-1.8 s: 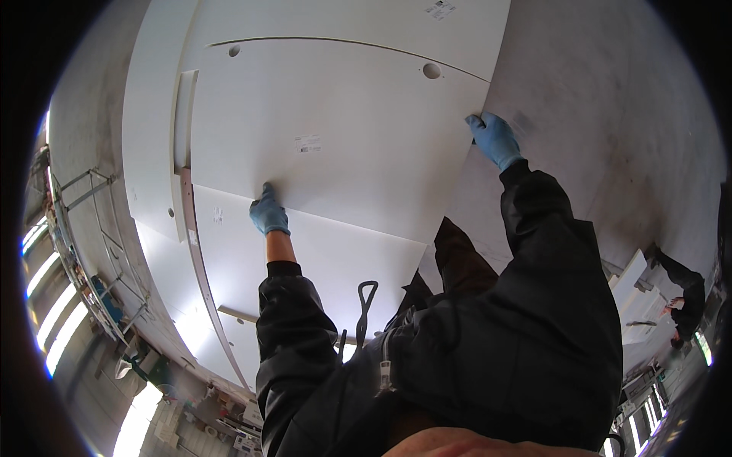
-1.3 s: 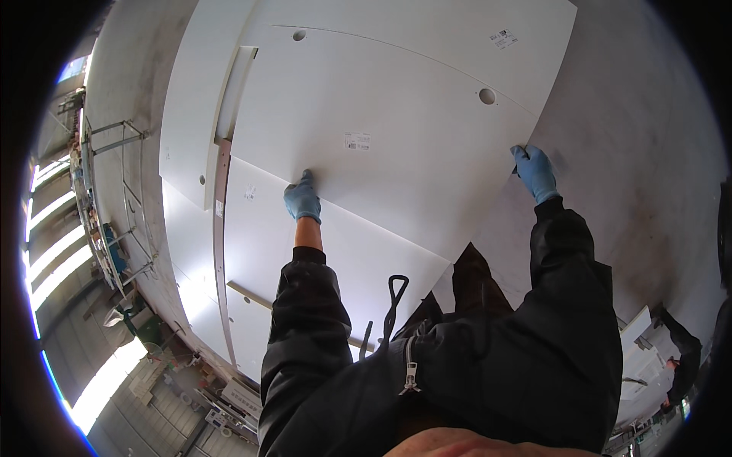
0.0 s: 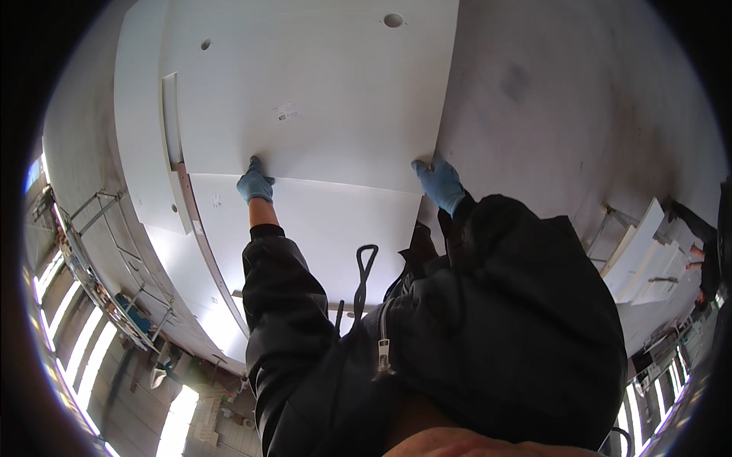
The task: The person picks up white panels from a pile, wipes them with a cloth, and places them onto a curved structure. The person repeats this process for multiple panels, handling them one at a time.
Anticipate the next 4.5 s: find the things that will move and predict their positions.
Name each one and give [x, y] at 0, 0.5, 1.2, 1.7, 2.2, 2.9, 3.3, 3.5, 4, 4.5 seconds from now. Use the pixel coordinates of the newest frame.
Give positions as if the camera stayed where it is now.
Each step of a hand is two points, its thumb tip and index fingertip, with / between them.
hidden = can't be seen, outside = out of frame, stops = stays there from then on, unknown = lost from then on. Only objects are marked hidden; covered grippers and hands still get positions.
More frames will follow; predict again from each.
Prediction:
left hand: [253, 153]/[261, 166] [258, 152]/[266, 169] [254, 188]/[262, 190] [318, 297]/[303, 295] [385, 282]/[377, 274] [555, 366]/[561, 353] [543, 366]/[547, 356] [538, 367]/[541, 355] [535, 375]/[535, 364] [536, 373]/[533, 363]
right hand: [417, 164]/[423, 158] [419, 180]/[423, 178] [426, 159]/[427, 164] [435, 207]/[434, 214] [449, 282]/[454, 272] [514, 364]/[506, 350] [501, 373]/[493, 363] [495, 377]/[486, 369] [497, 385]/[494, 375] [502, 383]/[499, 373]

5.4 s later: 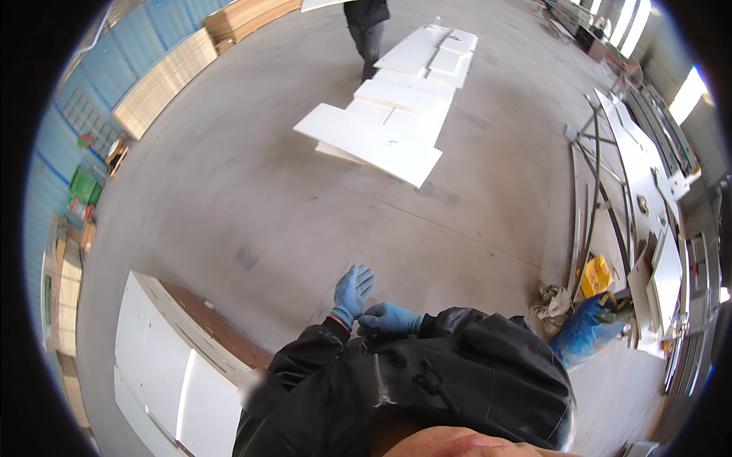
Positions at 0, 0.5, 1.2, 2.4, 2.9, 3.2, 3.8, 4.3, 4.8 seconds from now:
white panel with hinge holes and corner label: outside outside outside outside [234, 443] [232, 439] [220, 439] [217, 427] [209, 421]
left hand: [351, 267]/[365, 268] [286, 307]/[296, 306] outside outside outside outside outside outside outside
right hand: [361, 319]/[362, 326] [313, 339]/[315, 345] [285, 415]/[281, 411] [239, 402]/[239, 397] [237, 373]/[240, 356] [233, 374]/[234, 362] [222, 379]/[213, 374] [222, 363]/[223, 351] [217, 359]/[220, 350]

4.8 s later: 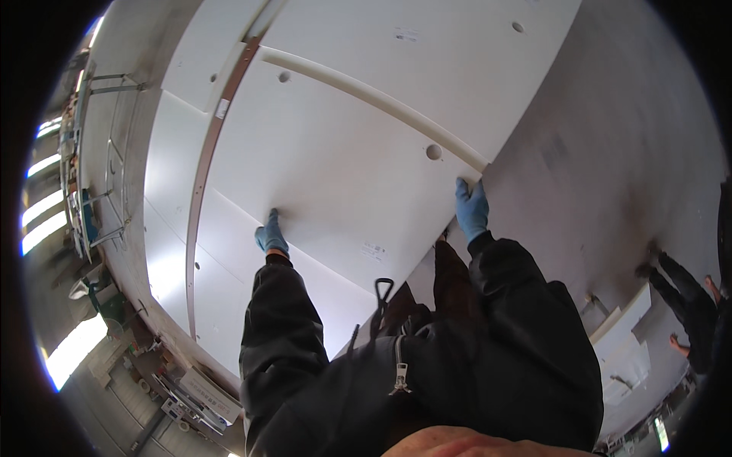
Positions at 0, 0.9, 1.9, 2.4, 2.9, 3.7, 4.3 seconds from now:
left hand: [274, 209]/[274, 225] [278, 200]/[277, 218] [356, 265]/[325, 244] [370, 277]/[355, 253] [372, 278]/[353, 251] [377, 267]/[367, 254] [389, 277]/[361, 252]
right hand: [459, 180]/[471, 177] [468, 171]/[476, 169] [392, 274]/[398, 276] [391, 272]/[395, 269] [389, 270]/[393, 269] [385, 273]/[390, 269] [396, 271]/[401, 267]

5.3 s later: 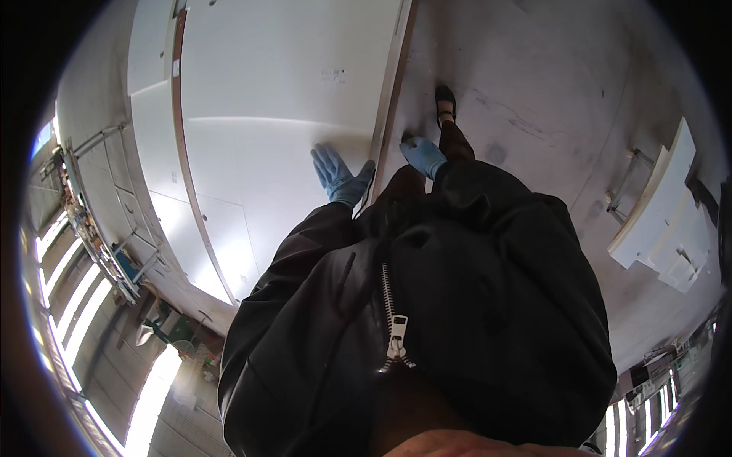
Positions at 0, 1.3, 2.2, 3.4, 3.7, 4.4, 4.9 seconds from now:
left hand: [372, 163]/[326, 141] [376, 167]/[341, 149] [376, 168]/[343, 145] [535, 145]/[531, 123] [575, 165]/[572, 146] [577, 278]/[580, 268] [567, 330]/[571, 323]
right hand: [401, 145]/[407, 147] [376, 123]/[387, 127] [406, 151]/[413, 157] [523, 252]/[514, 252] [514, 258]/[505, 254] [514, 313]/[510, 307] [510, 321]/[511, 316]

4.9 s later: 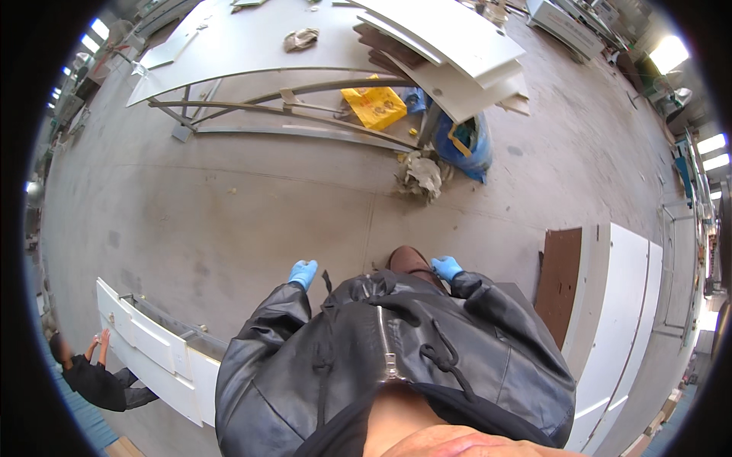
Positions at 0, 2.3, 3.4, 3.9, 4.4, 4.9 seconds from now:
left hand: [315, 263]/[312, 270] [248, 259]/[257, 267] [281, 265]/[291, 266] [307, 294]/[318, 292] [296, 296]/[307, 290] [283, 284]/[294, 279]
right hand: [433, 259]/[435, 268] [262, 167]/[270, 166] [230, 212]/[235, 206] [242, 267]/[245, 263] [228, 265]/[229, 257] [226, 260]/[225, 253]

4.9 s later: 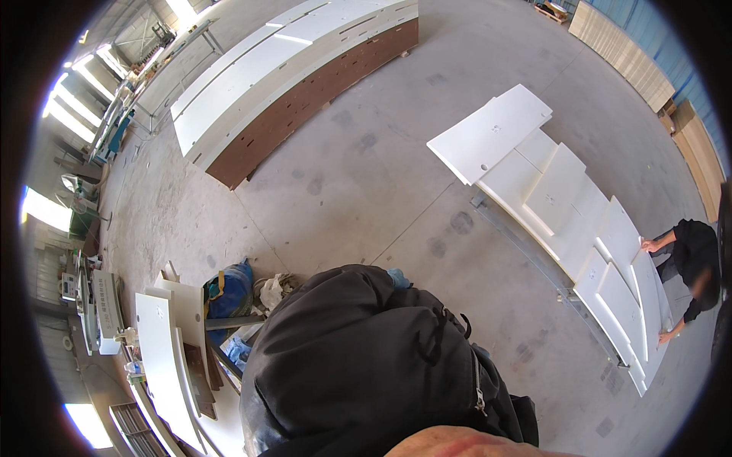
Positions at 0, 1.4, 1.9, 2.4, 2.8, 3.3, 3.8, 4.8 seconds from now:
left hand: [409, 284]/[401, 284] [419, 281]/[410, 277] [415, 285]/[407, 280] [415, 295]/[405, 291] [413, 279]/[403, 278] [388, 232]/[381, 237] [366, 260]/[364, 268] [250, 329]/[252, 329]
right hand: [468, 344]/[466, 351] [463, 354]/[455, 359] [462, 354]/[455, 359] [458, 362]/[452, 371] [461, 350]/[464, 352] [467, 275]/[464, 283] [461, 224]/[464, 228] [341, 236]/[345, 238]

